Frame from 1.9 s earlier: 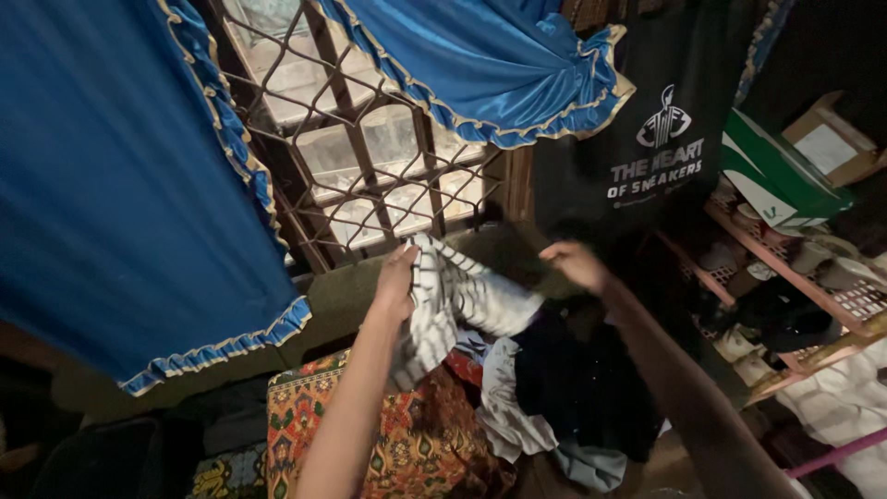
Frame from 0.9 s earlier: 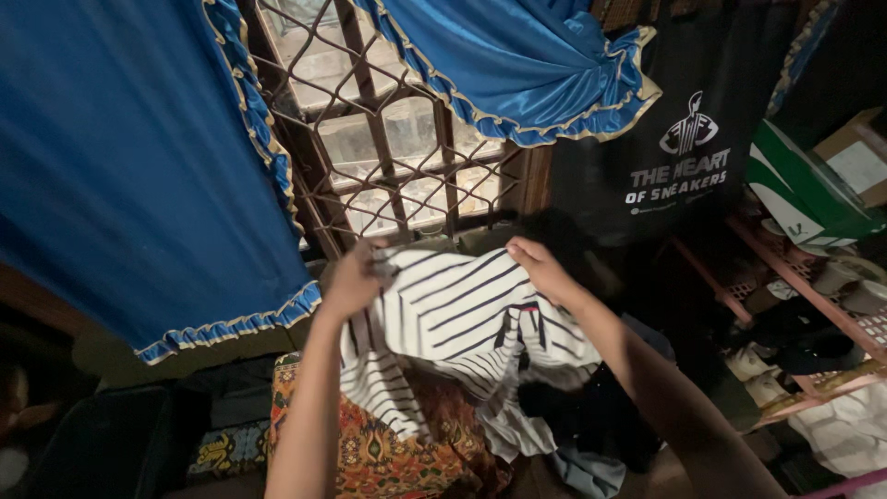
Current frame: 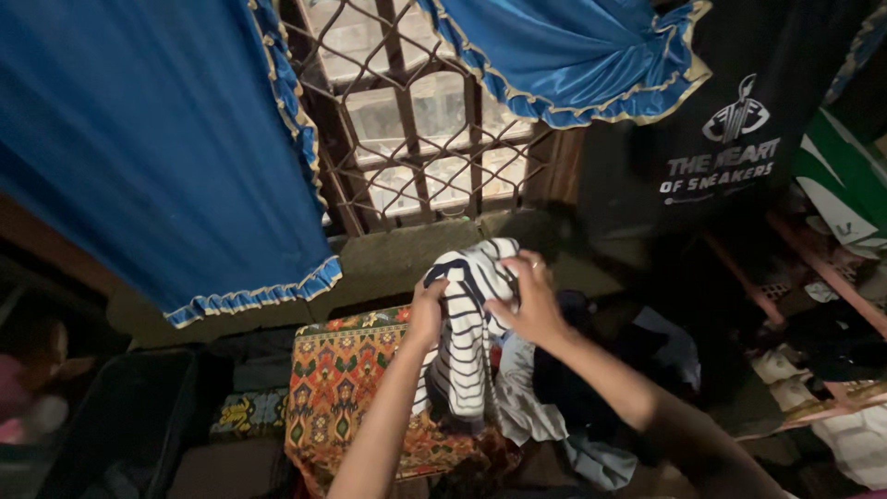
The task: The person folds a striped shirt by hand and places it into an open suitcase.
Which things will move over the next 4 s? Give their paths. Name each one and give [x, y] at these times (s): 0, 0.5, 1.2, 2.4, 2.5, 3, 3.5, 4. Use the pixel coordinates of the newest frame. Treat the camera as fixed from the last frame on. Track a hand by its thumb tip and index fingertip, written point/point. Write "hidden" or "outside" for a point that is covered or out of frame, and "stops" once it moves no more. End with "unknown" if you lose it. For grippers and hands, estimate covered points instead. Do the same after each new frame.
white shirt with navy stripes: [466, 326] [470, 329] [453, 311] [463, 250] [464, 254] [522, 266] [485, 274] [422, 334]
left hand: [445, 281]/[449, 275] [432, 285]/[441, 285] [367, 239]/[368, 255] [330, 210]/[314, 206] [348, 229]/[331, 212] [356, 182]/[367, 175] [414, 134]/[427, 131] [347, 209]/[360, 208]
right hand: [490, 297]/[508, 259] [520, 271]/[515, 250] [554, 244]/[549, 235] [593, 141]/[609, 138] [602, 149]/[615, 145] [677, 182]/[671, 172] [601, 382]/[586, 364] [408, 462]/[423, 458]

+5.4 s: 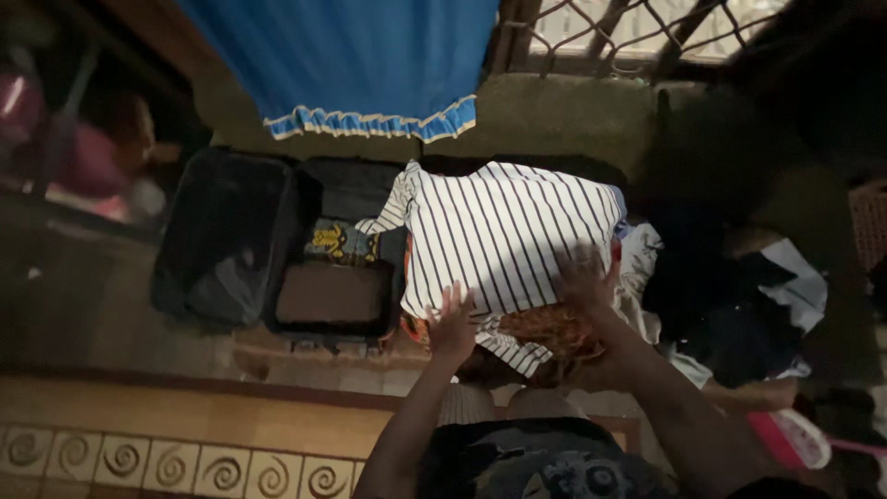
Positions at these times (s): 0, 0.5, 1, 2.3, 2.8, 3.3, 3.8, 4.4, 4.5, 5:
white shirt with navy stripes: [506, 243] [486, 247] [486, 246] [479, 217] [507, 99] [554, 199] [552, 258] [551, 268] [548, 268] [550, 279]
left hand: [470, 323]/[469, 290] [442, 318]/[408, 304] [481, 330]/[452, 322] [356, 281]/[338, 266] [274, 38]/[278, 23] [374, 262]/[379, 245] [414, 344]/[420, 326] [445, 240]/[430, 240] [452, 237]/[442, 246] [434, 268]/[433, 267]
right hand: [556, 300]/[557, 257] [579, 264]/[580, 252] [606, 265]/[597, 267] [655, 173]/[662, 168] [734, 13]/outside [733, 233]/[726, 228] [700, 311]/[678, 303] [669, 327]/[658, 312] [665, 323]/[655, 309] [649, 278]/[631, 284]

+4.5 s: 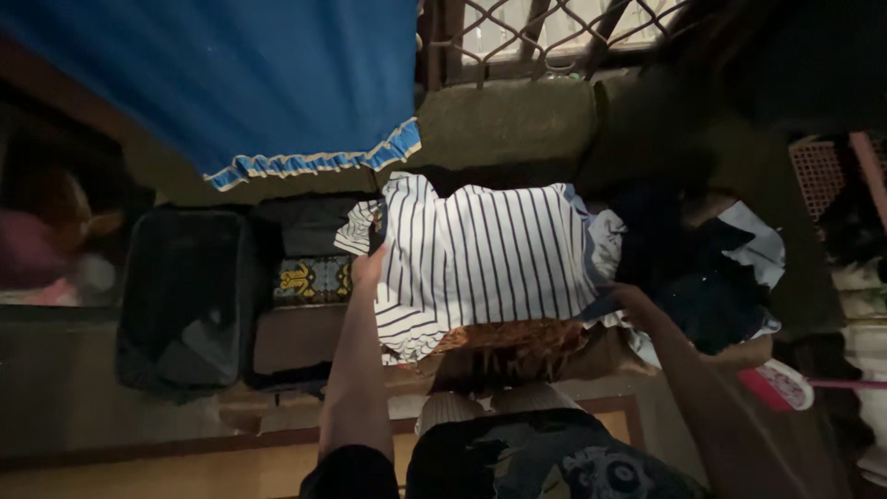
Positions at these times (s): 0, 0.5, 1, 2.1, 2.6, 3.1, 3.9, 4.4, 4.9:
white shirt with navy stripes: [485, 259] [490, 270] [494, 277] [507, 273] [495, 248] [485, 236] [489, 248] [481, 249] [478, 252]
left hand: [387, 243]/[381, 253] [374, 276]/[374, 276] [396, 308]/[390, 311] [435, 385]/[420, 374] [370, 286]/[380, 286] [403, 250]/[380, 240] [421, 300]/[420, 297] [424, 315]/[410, 311] [367, 324]/[367, 326]
right hand: [601, 295]/[592, 283] [583, 253]/[571, 261] [604, 288]/[598, 296] [654, 322]/[630, 296] [640, 272]/[627, 256] [608, 244]/[597, 234] [615, 263]/[606, 259] [607, 255]/[607, 243] [536, 288]/[519, 270]

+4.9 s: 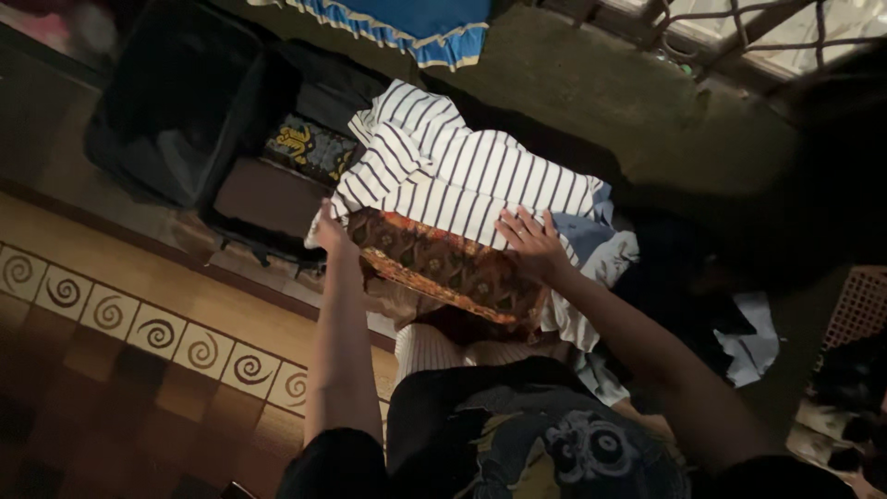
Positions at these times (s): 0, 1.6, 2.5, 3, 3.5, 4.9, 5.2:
white shirt with navy stripes: [468, 183] [458, 177] [476, 186] [479, 193] [473, 191] [491, 185] [488, 186]
left hand: [324, 200]/[326, 202] [396, 168]/[379, 143] [367, 167]/[355, 162] [356, 169]/[351, 169] [367, 187]/[359, 180] [375, 184]/[374, 178] [385, 206]/[380, 197]
right hand: [504, 248]/[498, 222] [336, 31]/[334, 17] outside unknown

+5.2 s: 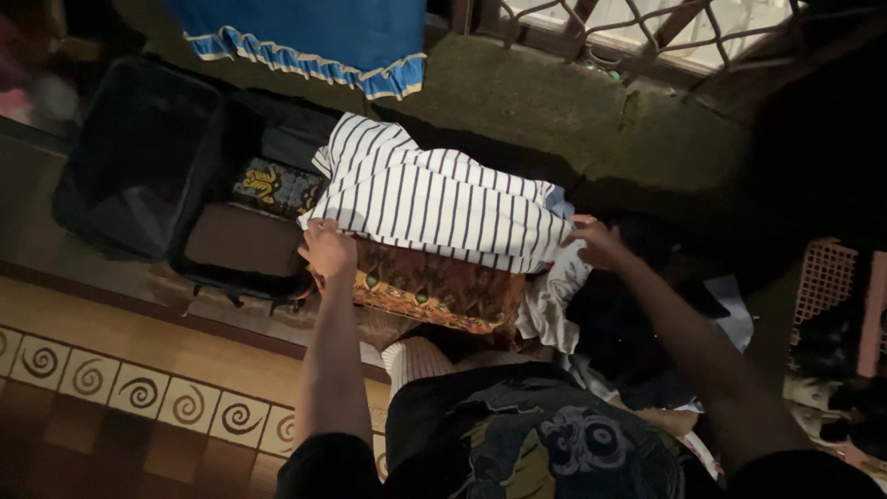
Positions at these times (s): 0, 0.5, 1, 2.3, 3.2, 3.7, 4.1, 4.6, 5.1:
white shirt with navy stripes: [437, 204] [437, 203] [441, 208] [440, 209] [430, 207] [420, 210] [424, 215] [433, 225] [435, 213]
left hand: [342, 235]/[337, 226] [468, 227]/[460, 196] [473, 238]/[466, 200] [451, 250]/[443, 227] [417, 207]/[393, 177] [437, 245]/[435, 215] [369, 228]/[360, 196] [330, 234]/[317, 249] [323, 219]/[323, 218]
right hand: [577, 251]/[562, 245] [526, 216]/[530, 205] [559, 226]/[557, 219] [555, 242]/[567, 230] [481, 256]/[488, 223] [474, 262]/[480, 228] [474, 265]/[480, 233] [523, 249]/[530, 252] [532, 250]/[528, 249]

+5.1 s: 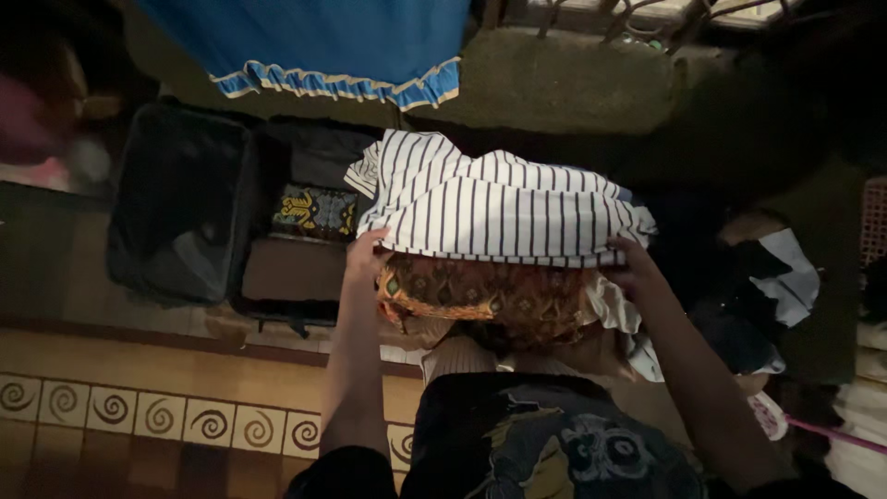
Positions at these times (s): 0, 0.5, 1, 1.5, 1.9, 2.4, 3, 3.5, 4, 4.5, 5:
white shirt with navy stripes: [499, 208] [507, 188] [502, 210] [504, 220] [497, 229] [488, 245] [482, 252] [487, 246] [488, 240] [495, 237] [493, 232]
left hand: [387, 229]/[385, 227] [366, 199]/[360, 193] [380, 259]/[369, 255] [391, 250]/[349, 245] [428, 224]/[413, 200] [386, 210]/[377, 211] [379, 175]/[373, 176] [371, 164]/[373, 165] [360, 158]/[358, 147] [345, 180]/[351, 172] [359, 177]/[344, 166]
right hand: [607, 234]/[601, 233] [647, 211]/[634, 205] [614, 265]/[607, 264] [590, 252]/[594, 227] [533, 246]/[519, 215] [538, 189]/[539, 183] [550, 184]/[556, 187] [592, 170]/[595, 166] [619, 174]/[622, 168] [647, 229]/[646, 219] [644, 234]/[643, 225]

